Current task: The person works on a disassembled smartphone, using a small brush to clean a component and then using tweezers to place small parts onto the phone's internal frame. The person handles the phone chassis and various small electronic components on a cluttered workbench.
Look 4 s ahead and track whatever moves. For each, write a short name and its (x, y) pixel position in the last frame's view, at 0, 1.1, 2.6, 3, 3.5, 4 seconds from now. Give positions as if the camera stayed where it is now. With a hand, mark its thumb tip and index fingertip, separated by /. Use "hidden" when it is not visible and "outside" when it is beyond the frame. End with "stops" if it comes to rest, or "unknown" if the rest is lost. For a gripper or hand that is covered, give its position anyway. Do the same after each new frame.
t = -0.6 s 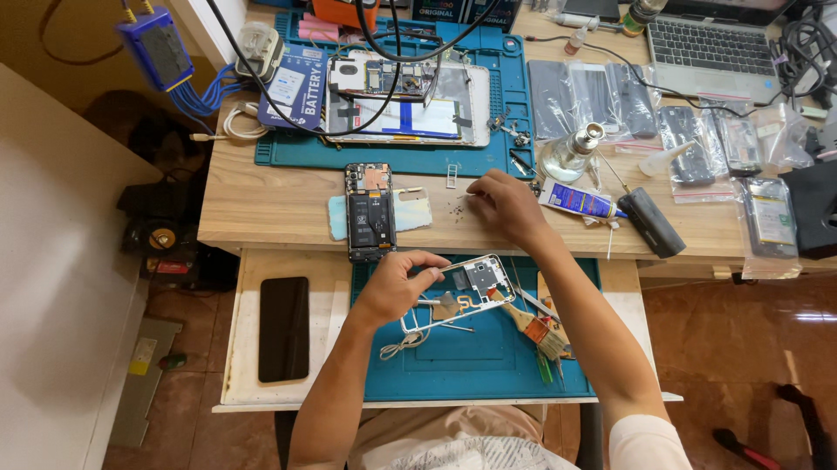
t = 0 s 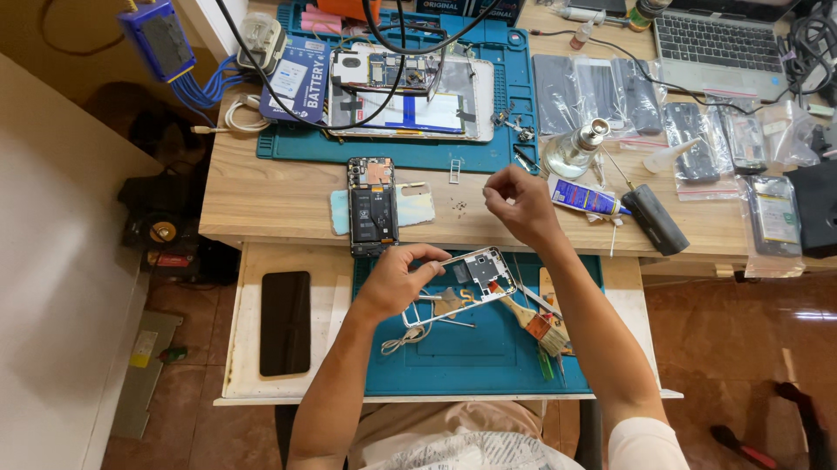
right hand: (486, 193)/(486, 188) (454, 249)/(454, 244) (461, 254)/(461, 257) (479, 257)/(482, 257) (475, 258)/(479, 257) (473, 259)/(481, 260)

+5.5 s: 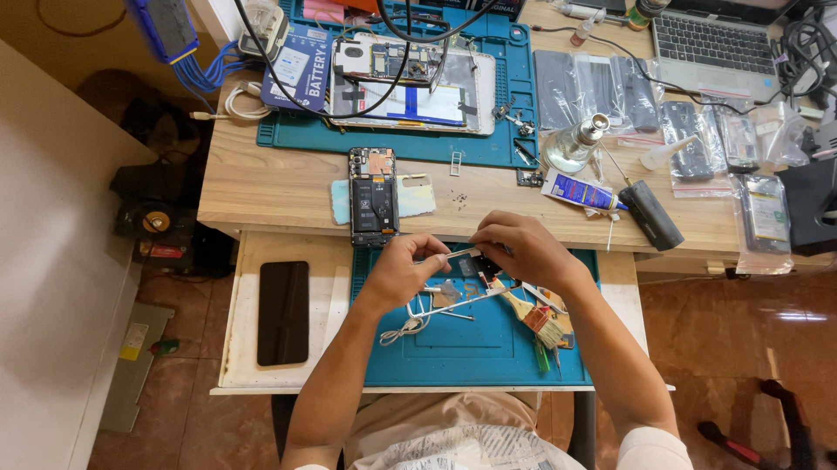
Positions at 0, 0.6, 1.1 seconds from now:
right hand: (481, 245)/(475, 245) (502, 234)/(490, 229) (507, 250)/(497, 245)

